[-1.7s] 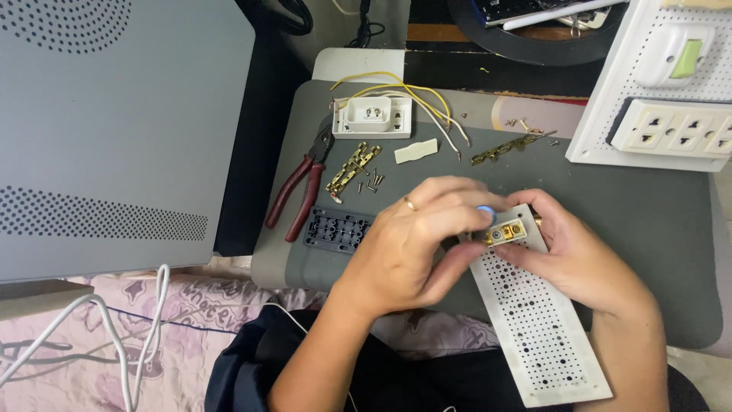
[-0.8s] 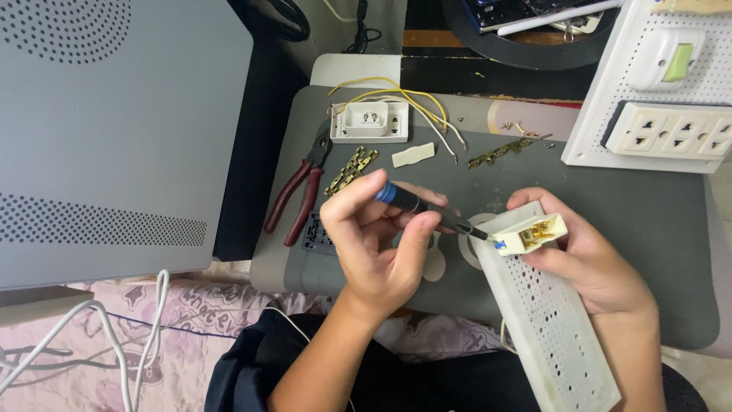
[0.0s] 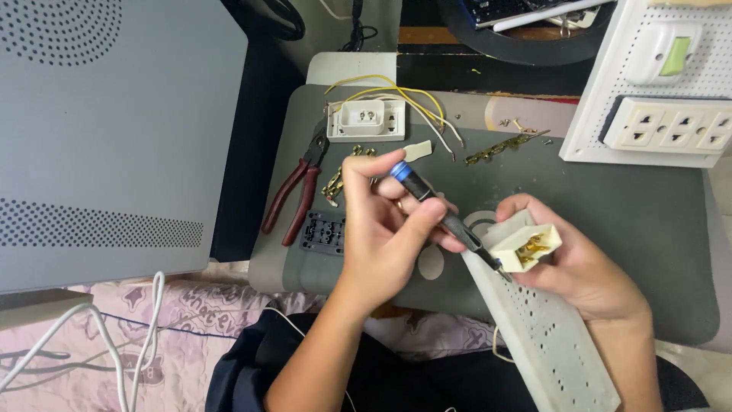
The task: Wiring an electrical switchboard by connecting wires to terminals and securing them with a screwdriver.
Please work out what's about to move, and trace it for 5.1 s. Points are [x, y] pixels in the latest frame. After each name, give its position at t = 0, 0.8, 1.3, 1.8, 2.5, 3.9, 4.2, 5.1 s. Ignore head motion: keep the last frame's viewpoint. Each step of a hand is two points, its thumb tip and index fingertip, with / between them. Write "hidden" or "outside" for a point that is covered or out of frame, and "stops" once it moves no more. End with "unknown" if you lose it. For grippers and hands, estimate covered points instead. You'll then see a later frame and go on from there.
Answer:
black screwdriver with blue cap: [444, 216] [431, 231] [420, 214] [447, 282] [422, 227] [425, 211] [408, 214] [466, 270]
white perforated switchboard panel with fuse holder: [544, 320] [543, 312] [543, 319] [528, 312] [527, 317] [534, 330] [525, 327] [525, 314]
left hand: [432, 206]/[395, 167] [422, 233]/[388, 215] [404, 207]/[355, 178] [455, 295]/[439, 263] [416, 229]/[349, 194] [415, 197]/[383, 163] [397, 198]/[356, 161] [464, 282]/[450, 284]
right hand: [508, 270]/[499, 225] [522, 255]/[518, 208] [508, 271]/[504, 224] [516, 249]/[517, 207] [513, 273]/[505, 225] [504, 292]/[508, 242] [501, 286]/[512, 238] [502, 257]/[528, 221]

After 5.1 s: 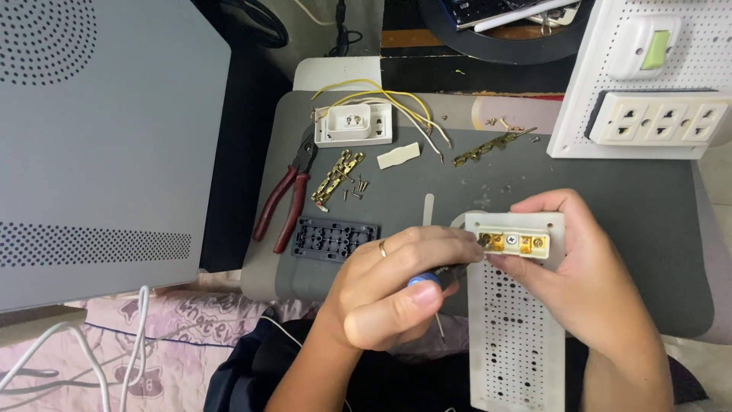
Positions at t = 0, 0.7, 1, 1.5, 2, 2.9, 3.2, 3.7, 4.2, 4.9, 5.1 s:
black screwdriver with blue cap: [446, 274] [452, 241] [441, 234] [440, 235] [431, 238] [431, 237] [432, 234] [429, 234] [419, 226] [418, 230] [431, 238]
white perforated switchboard panel with fuse holder: [517, 312] [505, 303] [503, 301] stops
left hand: [447, 285]/[428, 289] [435, 249]/[440, 243] [439, 247]/[422, 237] [447, 245]/[425, 231] [451, 249]/[397, 234] [454, 245]/[423, 213] [452, 243]/[423, 211] [458, 243]/[417, 215] [442, 233]/[407, 198] [441, 236]/[397, 202] [452, 242]/[412, 214]
right hand: [493, 255]/[517, 218] [485, 248]/[518, 208] [486, 244]/[518, 208] [486, 241]/[518, 206] [486, 242]/[519, 205] [488, 241]/[520, 204] [489, 242]/[521, 205] [491, 243]/[525, 205] [487, 254]/[517, 212] [489, 253]/[525, 210] [490, 249]/[528, 208]

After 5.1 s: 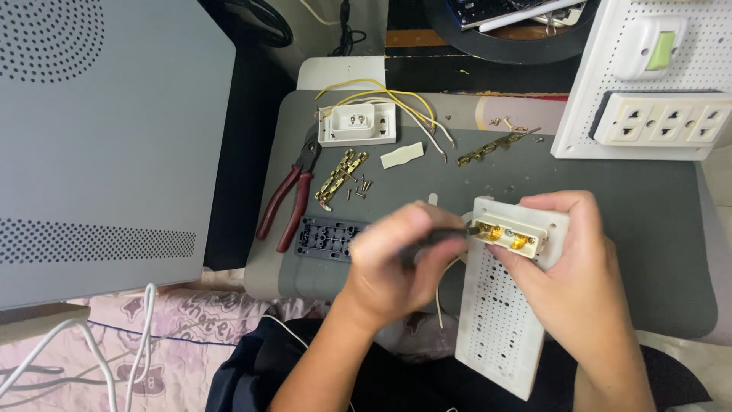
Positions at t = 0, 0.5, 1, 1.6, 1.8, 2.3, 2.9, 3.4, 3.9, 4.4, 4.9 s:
black screwdriver with blue cap: [435, 237] [449, 234] [448, 234] [440, 234] [439, 236] [439, 229] [434, 241] [479, 256] [473, 250] hidden hidden
white perforated switchboard panel with fuse holder: [506, 296] [506, 295] [504, 297] [504, 298] [504, 298] [504, 297] [503, 296] [495, 302] stops
left hand: [455, 241]/[416, 213] [448, 239]/[448, 219] [463, 246]/[447, 209] [467, 247]/[426, 217] [466, 247]/[428, 217] [458, 241]/[431, 198] [460, 257]/[412, 223] [487, 273]/[461, 256] [486, 263]/[482, 245] [478, 249]/[502, 230] [474, 250]/[507, 234]
right hand: [492, 248]/[531, 208] [496, 244]/[536, 206] [497, 242]/[535, 207] [495, 244]/[533, 208] [494, 244]/[532, 209] [496, 243]/[533, 208] [494, 250]/[524, 208] [489, 261]/[506, 212] [483, 260]/[498, 219] stops

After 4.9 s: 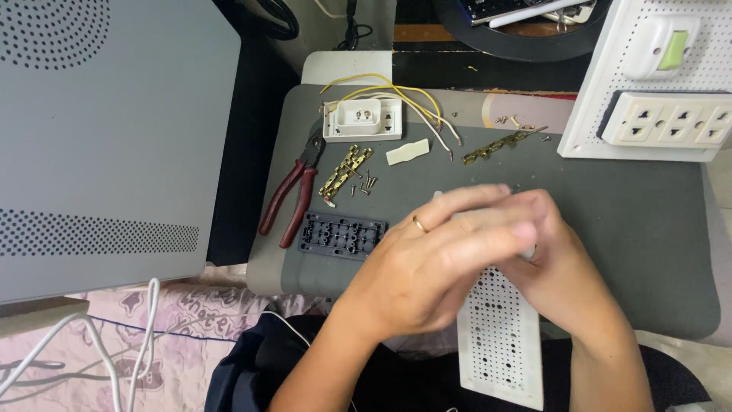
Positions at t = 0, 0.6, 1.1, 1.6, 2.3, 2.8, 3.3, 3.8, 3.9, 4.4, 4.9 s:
black screwdriver with blue cap: hidden hidden hidden hidden [483, 243] [338, 160] [334, 155] [428, 244] [442, 253] [477, 242] [480, 238]
white perforated switchboard panel with fuse holder: [499, 307] [498, 307] [498, 307] [498, 306] [498, 307] [515, 307] [507, 307] [507, 304] stops
left hand: [486, 248]/[522, 233] [482, 242]/[516, 233] [492, 251]/[511, 229] [492, 251]/[510, 228] [488, 261]/[470, 230] [352, 159]/[335, 147] [349, 155]/[337, 150] [453, 259]/[414, 213] [463, 261]/[445, 224] [472, 260]/[461, 238] [474, 255]/[466, 236]
right hand: [491, 245]/[500, 217] [487, 248]/[497, 212] [486, 250]/[498, 213] [487, 249]/[498, 214] [476, 254]/[497, 214] [498, 248]/[509, 216] [488, 263]/[497, 224] [489, 259]/[500, 220] [490, 258]/[502, 219] [489, 253]/[507, 215] [495, 248]/[516, 209]

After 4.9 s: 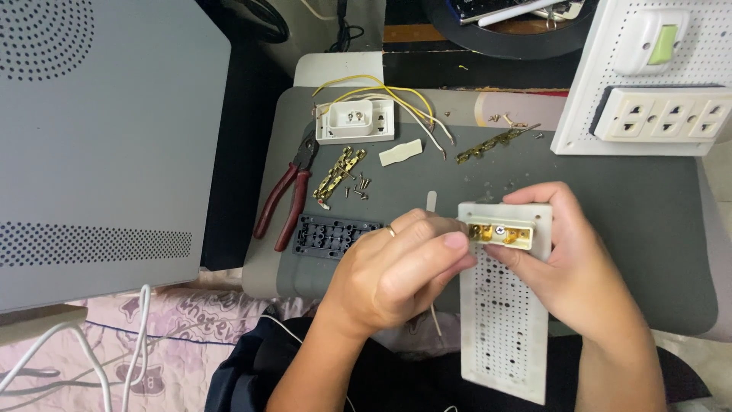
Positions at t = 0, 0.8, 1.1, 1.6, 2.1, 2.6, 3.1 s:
black screwdriver with blue cap: [470, 237] [487, 244] [484, 246] [481, 246] [481, 251] [487, 247] [466, 243]
white perforated switchboard panel with fuse holder: [504, 300] [608, 292] [604, 291] [596, 291] [596, 291] [593, 292] [600, 289]
left hand: [465, 254]/[455, 236] [493, 256]/[484, 235] [499, 261]/[497, 233] [492, 260]/[491, 231] [493, 267]/[488, 238] [486, 258]/[481, 243] [461, 248]/[461, 236]
right hand: [490, 247]/[510, 207] [594, 255]/[632, 217] [597, 256]/[629, 215] [585, 253]/[613, 216] [584, 254]/[613, 215] [582, 254]/[609, 215] [588, 256]/[618, 213]

